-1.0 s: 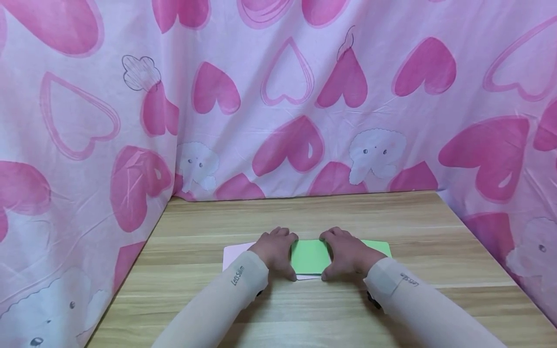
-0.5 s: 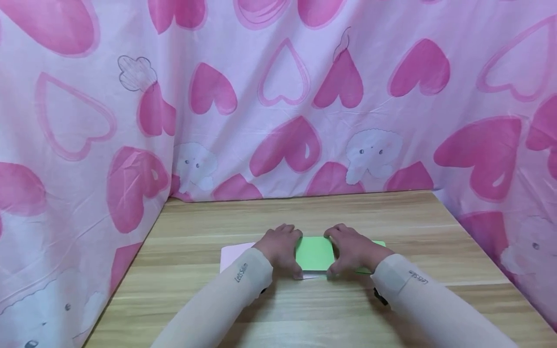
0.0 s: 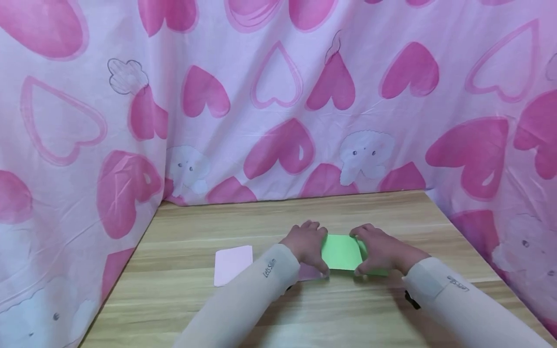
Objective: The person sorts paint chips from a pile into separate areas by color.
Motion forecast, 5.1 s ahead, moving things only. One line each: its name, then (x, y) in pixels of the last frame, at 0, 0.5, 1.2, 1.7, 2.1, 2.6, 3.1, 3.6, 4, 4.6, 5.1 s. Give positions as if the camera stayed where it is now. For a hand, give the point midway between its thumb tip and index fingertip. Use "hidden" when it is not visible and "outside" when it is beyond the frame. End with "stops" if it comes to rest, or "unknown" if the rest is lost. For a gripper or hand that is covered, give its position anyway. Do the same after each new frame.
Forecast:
green paint chip: (341, 252) (363, 254) (369, 254) (368, 255) (363, 255) stops
pink paint chip: (306, 269) (306, 269) (306, 269) (306, 269) (306, 269) (306, 269) (295, 263) (295, 261) stops
left hand: (329, 256) (351, 259) (356, 260) (356, 259) (343, 252) (309, 251) (293, 264) (292, 268) (292, 268) (289, 267) (292, 263)
right hand: (353, 256) (376, 259) (381, 262) (378, 260) (360, 255) (328, 254) (314, 263) stops

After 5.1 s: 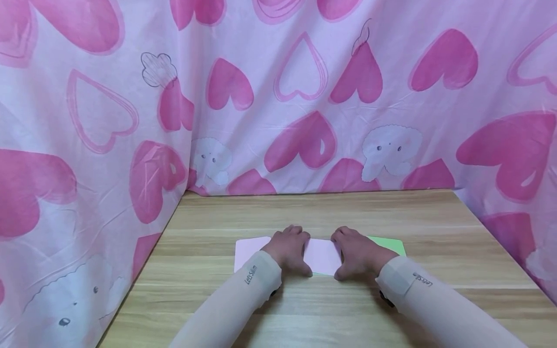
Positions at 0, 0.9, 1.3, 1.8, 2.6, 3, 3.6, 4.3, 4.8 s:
pink paint chip: (322, 257) (319, 254) (296, 250) (270, 251) (248, 254) (248, 254) (253, 255) stops
green paint chip: hidden (313, 262) (313, 262) (313, 262) (313, 262) (313, 262) (313, 262) (333, 260) (329, 260)
left hand: (311, 258) (308, 256) (287, 255) (261, 256) (240, 259) (241, 258) (268, 250) (314, 262) (313, 263)
right hand: (334, 262) (329, 259) (310, 254) (283, 253) (261, 256) (261, 256) (291, 247) (338, 262) (336, 265)

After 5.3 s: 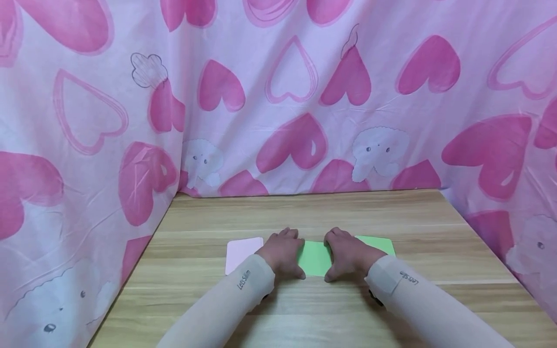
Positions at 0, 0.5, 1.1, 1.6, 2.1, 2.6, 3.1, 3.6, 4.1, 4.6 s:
green paint chip: (314, 258) (312, 257) (313, 257) (312, 257) (312, 257) (313, 253) (335, 244) (360, 245) (381, 248) (385, 248)
left hand: (306, 261) (303, 260) (305, 260) (303, 260) (303, 261) (305, 259) (323, 252) (347, 250) (366, 255) (371, 257)
right hand: (326, 265) (322, 262) (323, 262) (322, 262) (322, 262) (325, 257) (344, 250) (368, 251) (387, 257) (391, 259)

